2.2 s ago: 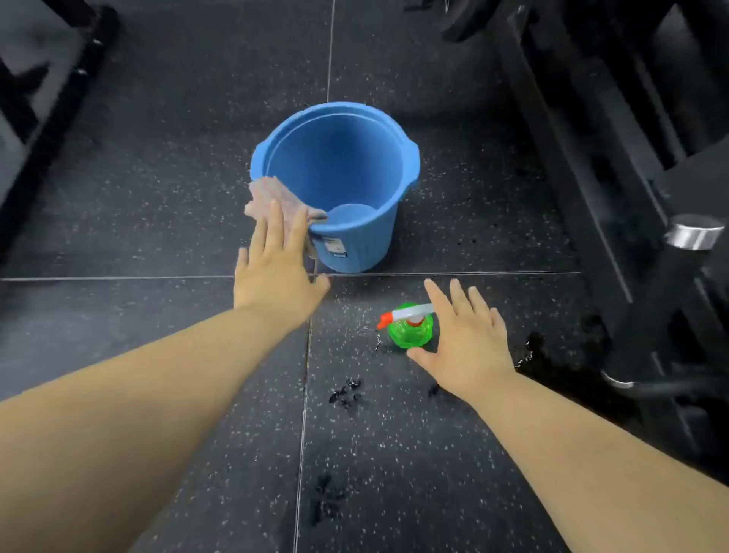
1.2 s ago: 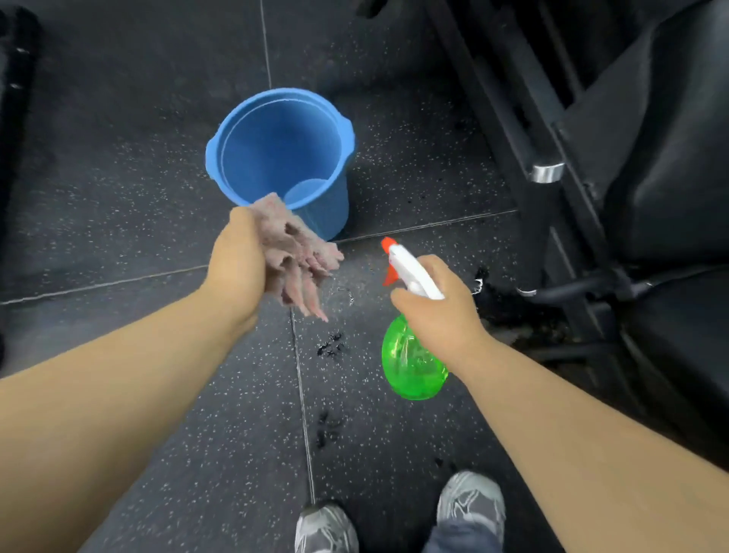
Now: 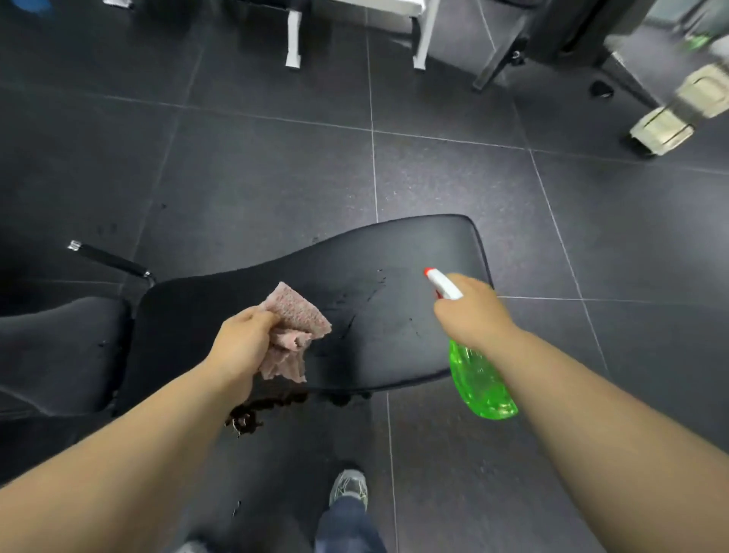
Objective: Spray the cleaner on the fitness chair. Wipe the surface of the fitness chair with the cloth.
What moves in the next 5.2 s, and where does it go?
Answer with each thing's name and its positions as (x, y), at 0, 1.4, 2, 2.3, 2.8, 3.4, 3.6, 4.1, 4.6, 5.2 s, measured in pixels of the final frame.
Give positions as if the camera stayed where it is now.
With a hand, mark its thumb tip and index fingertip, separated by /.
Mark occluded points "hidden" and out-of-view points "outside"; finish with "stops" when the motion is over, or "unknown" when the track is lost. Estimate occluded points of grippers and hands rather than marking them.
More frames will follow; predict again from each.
green spray bottle: (476, 365) (298, 385) (231, 342) (201, 429) (153, 390) (115, 394) (109, 425) (2, 473) outside outside
pink cleaning cloth: (290, 331) (65, 298) (24, 296) (1, 312) outside outside outside outside outside outside
left hand: (271, 321)/(283, 326) (92, 283)/(103, 289) (46, 286)/(52, 293) (28, 306)/(25, 311) outside outside outside outside outside outside
right hand: (442, 300)/(438, 301) (288, 310)/(295, 303) (222, 282)/(230, 281) (198, 358)/(215, 353) (141, 335)/(154, 332) (99, 348)/(109, 345) (100, 398)/(91, 393) outside outside outside

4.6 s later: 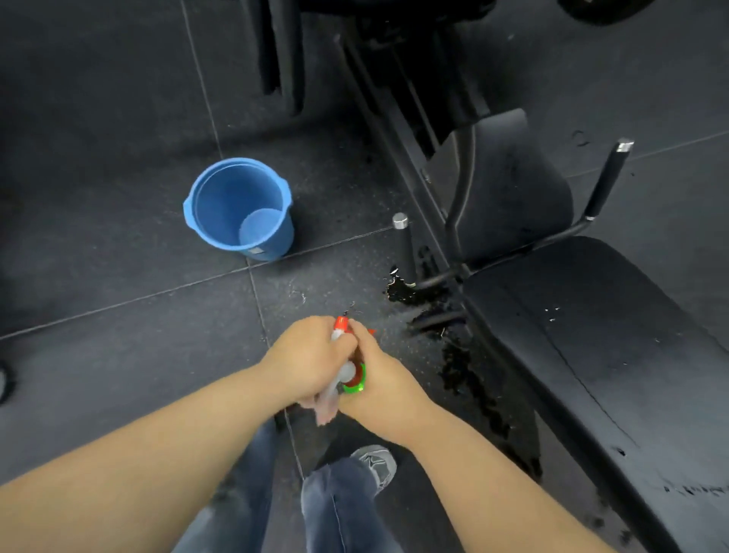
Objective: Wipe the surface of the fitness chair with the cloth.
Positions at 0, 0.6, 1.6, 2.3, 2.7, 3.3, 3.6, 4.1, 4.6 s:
green spray bottle: (351, 368) (243, 323) (259, 278) hidden hidden hidden hidden hidden hidden
pink cleaning cloth: (325, 404) (274, 303) (304, 325) (539, 417) outside outside outside outside outside
left hand: (351, 333)/(343, 357) (252, 303)/(267, 300) (295, 304)/(315, 274) (567, 398)/(566, 412) outside outside outside outside outside
right hand: (329, 399)/(344, 322) (265, 317)/(267, 314) (309, 328)/(306, 319) (560, 431)/(552, 429) outside outside outside outside outside

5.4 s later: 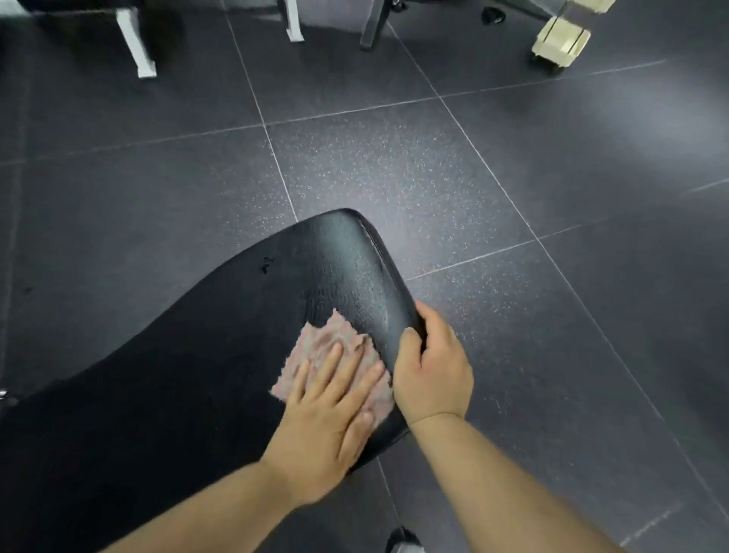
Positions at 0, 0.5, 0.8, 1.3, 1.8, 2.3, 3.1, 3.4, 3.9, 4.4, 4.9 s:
pink cleaning cloth: (333, 365) (384, 383) (314, 306) (256, 304) (260, 346) (264, 424) (248, 283) (276, 421) (346, 410) (379, 380) (332, 293)
left hand: (364, 408)/(377, 359) (425, 419)/(420, 364) (338, 287)/(312, 261) (271, 285)/(248, 266) (288, 330)/(261, 297) (291, 412)/(268, 376) (272, 264)/(255, 241) (306, 451)/(307, 400) (382, 456)/(382, 399) (419, 420)/(418, 363) (363, 302)/(356, 257)
right hand: (412, 332)/(414, 301) (441, 311)/(410, 312) (410, 284)/(397, 291) (365, 251)/(383, 237) (358, 263)/(356, 219) (363, 261)/(358, 221) (364, 263)/(356, 224) (372, 243)/(380, 218) (436, 344)/(415, 339) (448, 346)/(418, 343) (424, 325)/(421, 299)

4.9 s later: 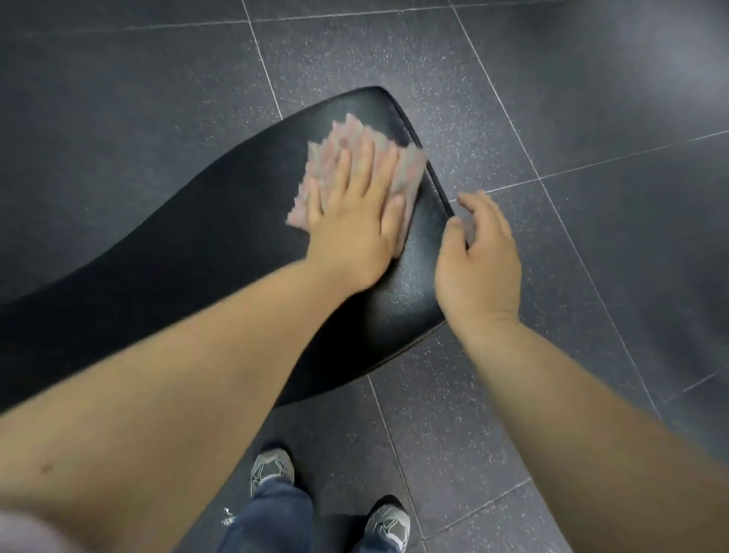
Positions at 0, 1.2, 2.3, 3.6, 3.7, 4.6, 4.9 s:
pink cleaning cloth: (357, 182) (217, 313) (132, 326) (178, 261) (170, 278) (212, 366) (117, 403)
left hand: (393, 191)/(385, 142) (185, 342)/(157, 309) (136, 373)/(92, 334) (163, 410)/(124, 412) (169, 416)/(126, 418) (195, 348)/(168, 340) (96, 401)/(101, 402)
right hand: (461, 217)/(456, 192) (218, 338)/(183, 310) (149, 343)/(99, 312) (186, 262)/(160, 262) (177, 293)/(144, 292) (153, 278)/(132, 267) (139, 293)/(115, 279)

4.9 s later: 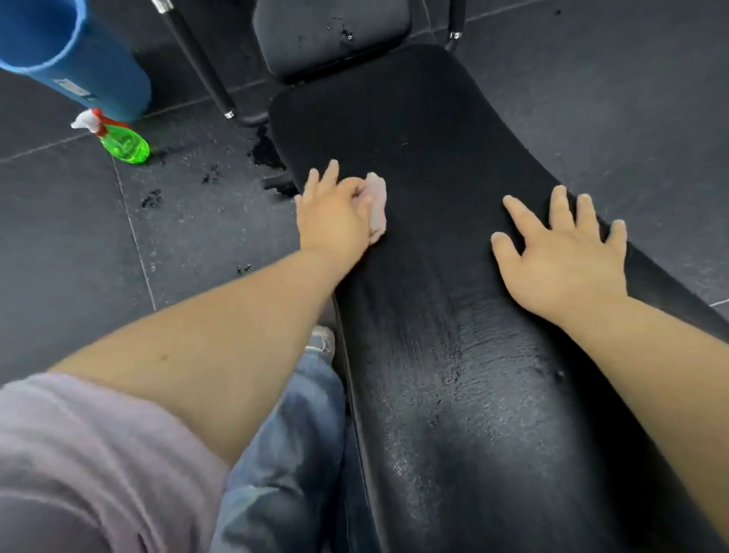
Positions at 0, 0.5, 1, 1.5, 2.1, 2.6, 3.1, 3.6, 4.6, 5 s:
pink cleaning cloth: (360, 208) (378, 192) (386, 193) (486, 194) (439, 130) (352, 141) (340, 155) (359, 170) (434, 111) (404, 118)
left hand: (365, 192)/(362, 190) (377, 187)/(385, 161) (386, 192)/(396, 160) (492, 192)/(513, 169) (448, 132)/(443, 123) (358, 147)/(348, 131) (341, 153)/(346, 126) (367, 172)/(373, 140) (313, 142)/(318, 103) (300, 145)/(310, 104)
right hand: (500, 234)/(513, 196) (497, 229)/(509, 195) (521, 210)/(524, 172) (576, 165)/(555, 202) (570, 163)/(568, 203) (491, 163)/(512, 139) (426, 168)/(438, 141) (426, 164)/(438, 137) (432, 89)/(461, 88) (398, 110)/(416, 90)

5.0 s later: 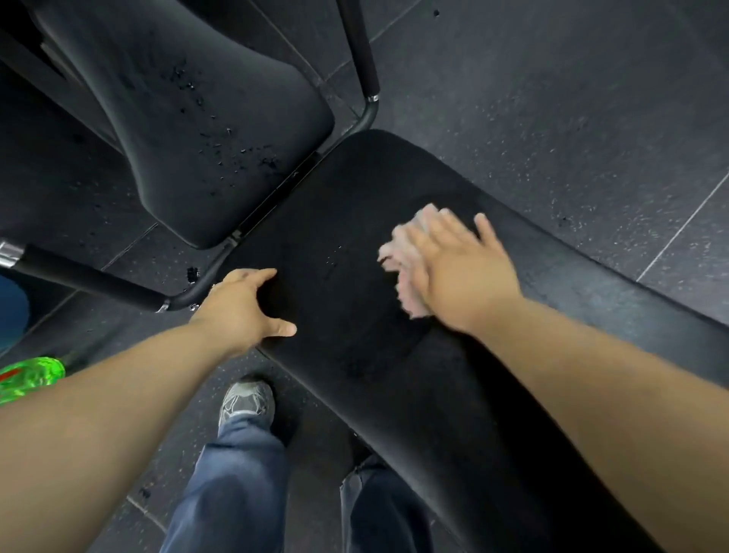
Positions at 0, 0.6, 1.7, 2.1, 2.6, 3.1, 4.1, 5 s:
pink cleaning cloth: (417, 260) (394, 224) (290, 248) (286, 213) (277, 234) (281, 331) (240, 268) (343, 174)
left hand: (294, 331)/(272, 265) (290, 329)/(270, 251) (286, 330)/(226, 261) (268, 324)/(220, 277) (193, 319)/(198, 293) (270, 316)/(263, 273) (238, 262)/(227, 262) (360, 164)/(346, 144)
right hand: (412, 261)/(409, 216) (394, 220)/(376, 188) (289, 245)/(267, 225) (272, 214)/(278, 197) (269, 234)/(258, 221) (320, 292)/(280, 264) (396, 191)/(399, 166) (454, 153)/(430, 141)

